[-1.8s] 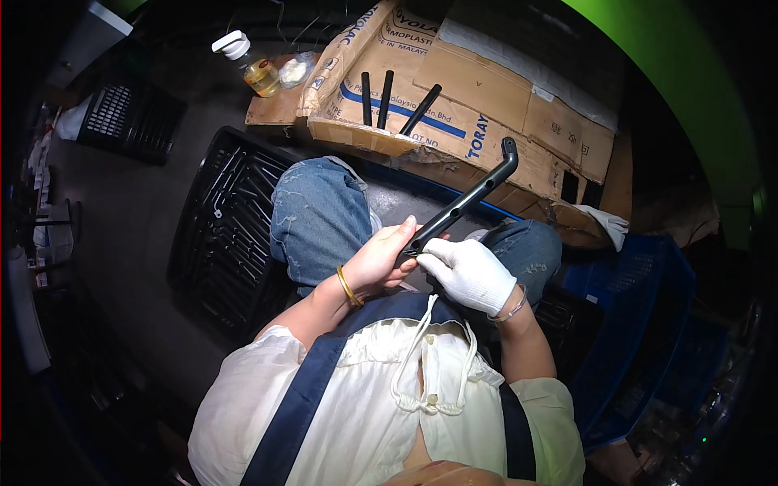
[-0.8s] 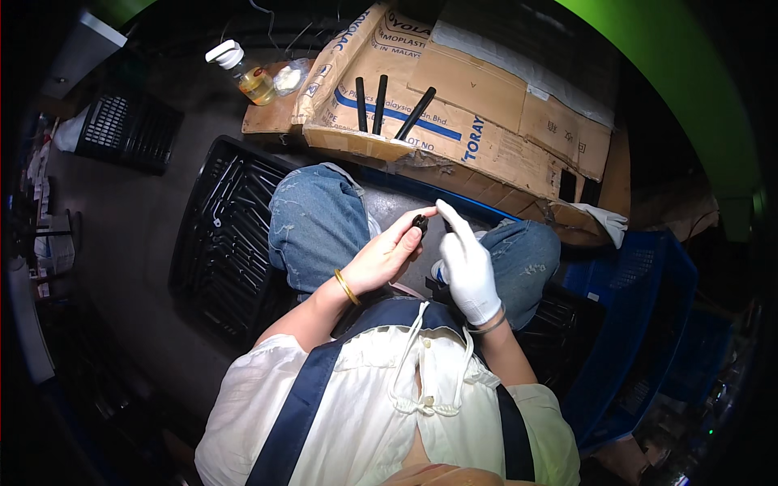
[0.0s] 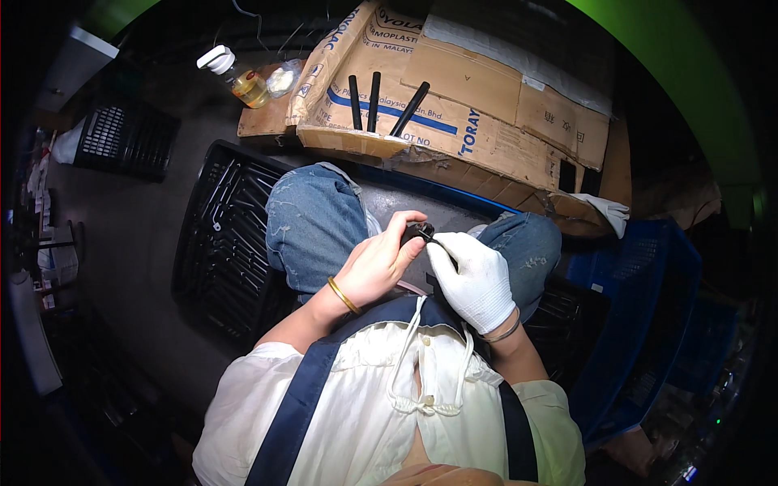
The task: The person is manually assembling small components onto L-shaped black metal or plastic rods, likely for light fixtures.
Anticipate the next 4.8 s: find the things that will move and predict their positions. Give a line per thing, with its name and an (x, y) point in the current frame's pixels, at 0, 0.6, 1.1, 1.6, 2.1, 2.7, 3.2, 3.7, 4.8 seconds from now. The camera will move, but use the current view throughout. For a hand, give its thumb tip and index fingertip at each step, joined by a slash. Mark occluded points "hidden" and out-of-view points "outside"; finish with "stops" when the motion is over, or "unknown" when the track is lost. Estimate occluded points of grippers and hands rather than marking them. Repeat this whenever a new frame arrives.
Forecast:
black L-shaped plastic rod: (416, 233) (412, 220) (407, 213) (384, 225) (378, 232) (385, 225) (396, 227) (364, 232) (595, 274)
small black trimming knife: (438, 244) (450, 230) (426, 205) (409, 227) (391, 250) hidden hidden hidden hidden
left hand: (419, 239)/(417, 218) (416, 228)/(408, 209) (398, 221)/(397, 209) (374, 242)/(371, 225) (377, 254)/(369, 231) (377, 259)/(364, 240) (371, 240)/(379, 227) (307, 146)/(348, 154) (328, 134)/(320, 115)
right hand: (434, 247)/(436, 240) (429, 232)/(437, 211) (418, 221)/(420, 201) (403, 254)/(398, 248) (395, 262)/(395, 261) (409, 247)/(408, 244) (380, 232)/(383, 229) (385, 295)/(393, 287) (584, 270)/(569, 272)

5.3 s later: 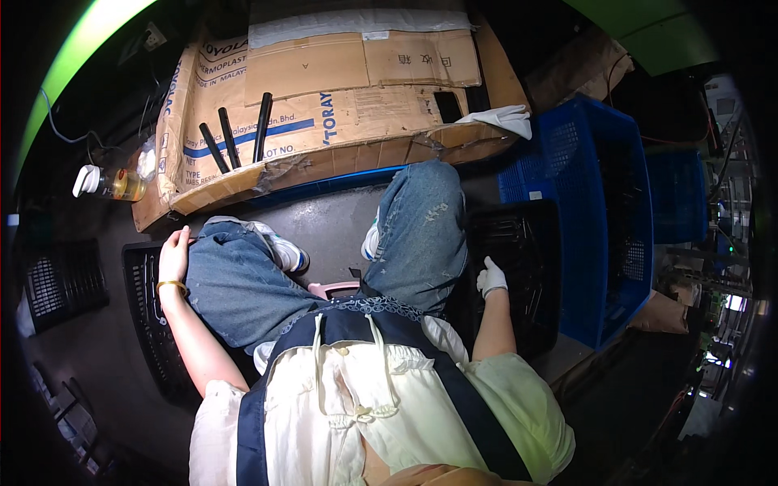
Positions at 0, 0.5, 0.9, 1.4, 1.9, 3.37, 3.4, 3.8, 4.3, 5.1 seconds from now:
black L-shaped plastic rod: hidden hidden hidden (543, 216) (145, 243) hidden hidden hidden hidden hidden
black L-shaped plastic rod: (263, 128) (263, 128) (263, 128) (263, 128) (263, 128) (275, 98) (275, 91) (285, 187) (260, 177) (282, 194)
small black trimming knife: hidden hidden hidden hidden hidden (456, 173) (455, 175) (374, 175) (340, 209) (309, 254)
left hand: (185, 226)/(187, 234) (184, 228)/(185, 234) (187, 236)/(184, 240) (218, 262)/(196, 245) (171, 264)/(165, 251) (272, 132)/(275, 124) (271, 120)/(277, 113) (267, 202)/(264, 203) (274, 206)/(279, 193) (294, 255)/(285, 219)
right hand: (487, 252)/(492, 273) (486, 262)/(486, 276) (485, 266)/(483, 278) (521, 215)/(514, 225) (276, 280)/(272, 269) (449, 182)/(440, 173) (449, 182)/(440, 174) (352, 186)/(347, 182) (343, 221)/(332, 221) (309, 258)/(312, 254)

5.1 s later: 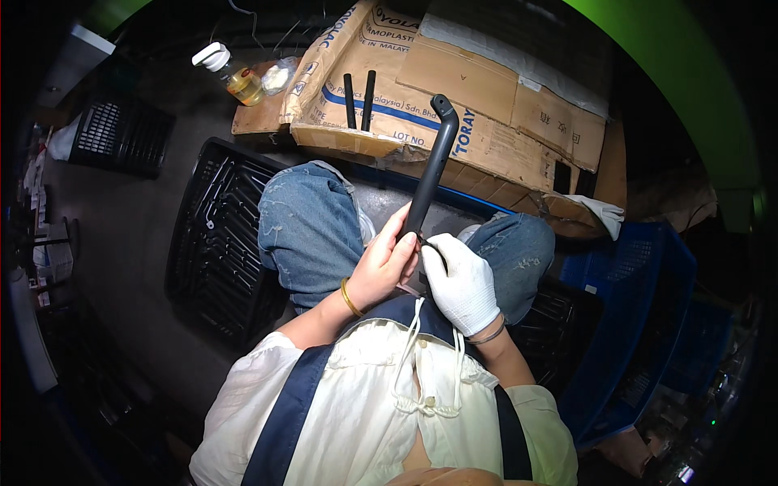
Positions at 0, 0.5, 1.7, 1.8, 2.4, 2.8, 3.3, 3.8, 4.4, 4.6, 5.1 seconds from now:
black L-shaped plastic rod: (429, 182) (425, 185) (422, 189) (436, 216) (428, 191) (434, 200) (445, 210) (447, 216) stops
small black trimming knife: (429, 245) hidden (439, 244) (437, 245) (428, 247) (421, 248) (410, 253) (411, 253) (412, 253) (412, 252) hidden
left hand: (414, 239)/(416, 204) (416, 240)/(414, 204) (413, 233)/(421, 216) (411, 231)/(437, 243) (399, 221)/(428, 222) (397, 222)/(421, 211) (393, 220)/(426, 223) (398, 225)/(426, 229) stops
right hand: (429, 249)/(430, 247) (423, 251)/(426, 253) (436, 240)/(441, 231) (444, 221)/(445, 217) (466, 234)/(457, 214) (430, 255)/(432, 255) (417, 258)/(421, 260) stops

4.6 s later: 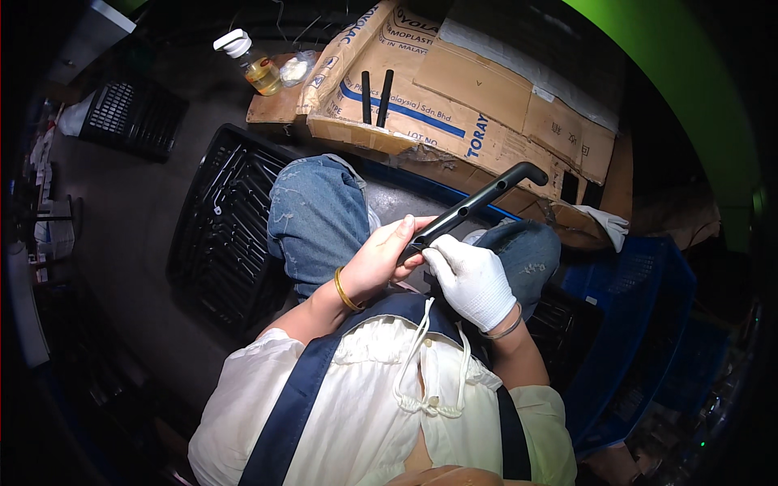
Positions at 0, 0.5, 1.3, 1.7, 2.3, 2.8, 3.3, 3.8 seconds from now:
black L-shaped plastic rod: (463, 210) (462, 212) (462, 217) (464, 212) (409, 231) (411, 234) (412, 236) (404, 206)
small black trimming knife: (423, 247) hidden hidden hidden hidden (430, 244) (426, 245) (447, 232)
left hand: (412, 217)/(439, 223) (412, 218)/(439, 225) (416, 219)/(442, 228) (415, 220)/(441, 225) (415, 238)/(423, 225) (410, 236)/(416, 236) (414, 238)/(419, 243) (403, 201)/(404, 192)
right hand: (431, 255)/(432, 257) (428, 256)/(431, 258) (433, 256)/(437, 259) (461, 236)/(457, 230) (439, 226)/(431, 210) (431, 249)/(430, 240) (427, 252)/(429, 246) (417, 229)/(426, 210)

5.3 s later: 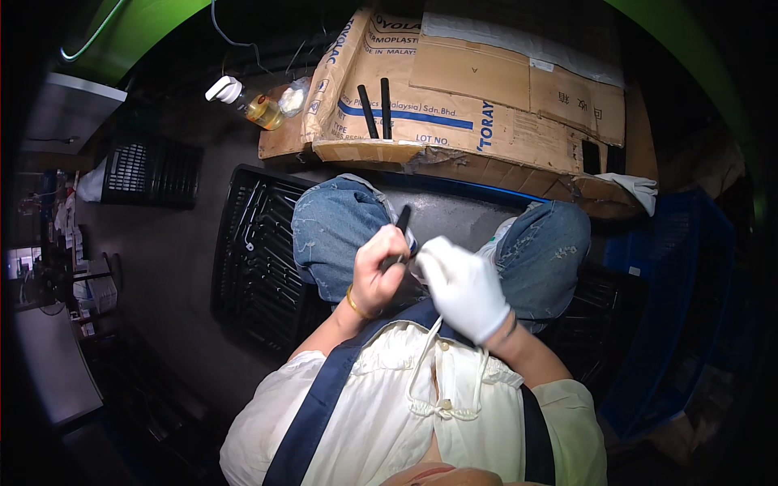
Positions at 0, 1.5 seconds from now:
black L-shaped plastic rod: (400, 233) (436, 230)
left hand: (406, 266)/(401, 260) (331, 173)/(355, 162)
right hand: (428, 260)/(430, 256) (444, 277)/(461, 279)

